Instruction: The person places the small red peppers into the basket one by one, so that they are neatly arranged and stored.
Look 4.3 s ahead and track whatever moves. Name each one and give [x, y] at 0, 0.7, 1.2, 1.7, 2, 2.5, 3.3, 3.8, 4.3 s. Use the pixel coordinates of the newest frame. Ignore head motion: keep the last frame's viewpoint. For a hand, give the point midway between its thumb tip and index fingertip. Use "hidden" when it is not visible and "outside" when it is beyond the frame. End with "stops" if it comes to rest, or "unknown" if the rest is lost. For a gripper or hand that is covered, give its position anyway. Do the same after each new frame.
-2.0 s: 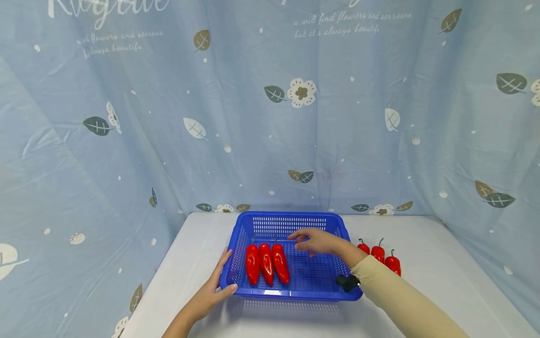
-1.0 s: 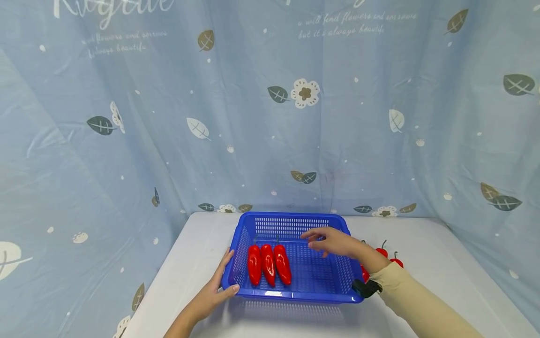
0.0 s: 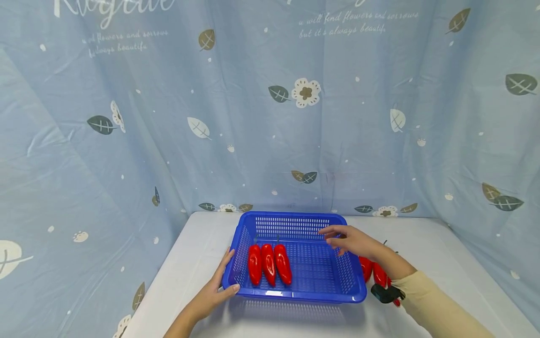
right hand: [323, 239] [341, 238] [351, 241] [362, 245] [370, 249] [386, 257] [395, 270] [396, 278] [404, 278]

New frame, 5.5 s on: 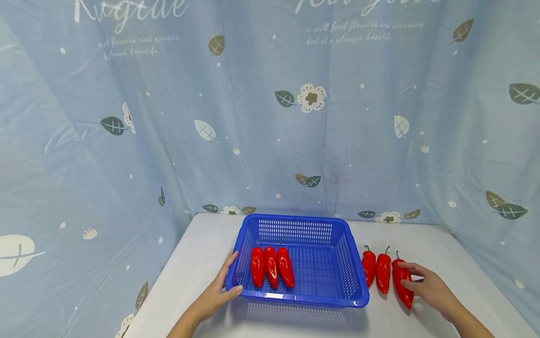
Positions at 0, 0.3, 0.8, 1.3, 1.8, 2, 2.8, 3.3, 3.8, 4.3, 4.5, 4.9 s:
small red pepper: [402, 283] [400, 282] [397, 280] [392, 278] [386, 275] [384, 273] [368, 264] [355, 262] [343, 260] [337, 255] [334, 251] [328, 247]
right hand: [400, 278] [398, 277] [394, 274] [389, 271] [384, 268] [382, 266] [365, 260] [351, 256] [339, 254] [333, 249] [330, 245] [324, 242]

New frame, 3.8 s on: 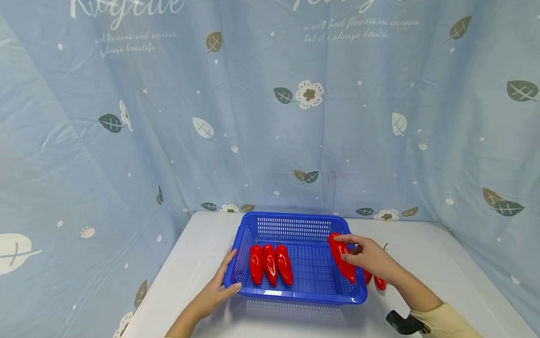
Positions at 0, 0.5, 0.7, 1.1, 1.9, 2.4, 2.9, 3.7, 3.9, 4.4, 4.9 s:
small red pepper: [341, 257] [335, 252] [332, 249] [326, 245] [315, 240] [309, 246] [306, 254] [297, 266] stops
right hand: [338, 251] [331, 247] [328, 243] [322, 239] [310, 235] [304, 243] [299, 251] [295, 263] [295, 264] [297, 259] [303, 250]

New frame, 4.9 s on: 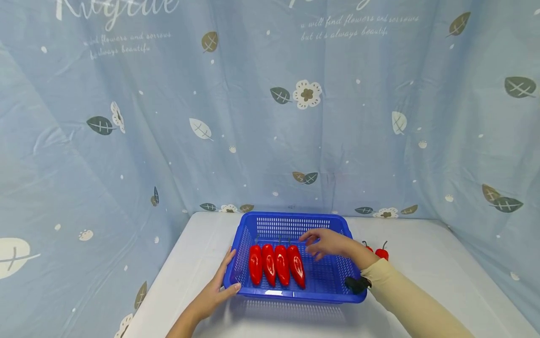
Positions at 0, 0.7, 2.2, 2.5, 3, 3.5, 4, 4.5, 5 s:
small red pepper: [381, 255] [381, 255] [381, 255] [381, 255] [381, 255] [381, 255] [381, 255] [378, 268] [388, 270]
right hand: [302, 249] [312, 247] [346, 243] [351, 245] [362, 248] [376, 252] [382, 255] [379, 260] [388, 264]

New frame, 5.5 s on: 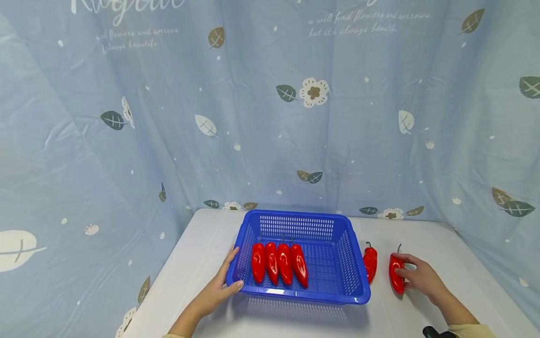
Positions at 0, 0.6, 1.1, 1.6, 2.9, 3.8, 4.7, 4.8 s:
small red pepper: [397, 273] [396, 274] [393, 269] [390, 267] [373, 261] [353, 257] [337, 247] [335, 246]
right hand: [396, 266] [395, 267] [392, 260] [388, 258] [370, 253] [349, 247] [332, 239] [331, 238]

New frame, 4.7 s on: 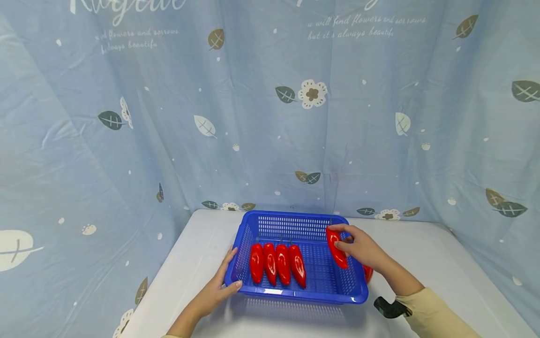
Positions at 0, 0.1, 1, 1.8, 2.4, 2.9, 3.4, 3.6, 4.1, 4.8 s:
small red pepper: [336, 247] [334, 246] [325, 241] [318, 247] [316, 255] [313, 259] [312, 262] [310, 263] [309, 267] [311, 267]
right hand: [331, 239] [330, 238] [320, 232] [312, 240] [309, 249] [306, 256] stops

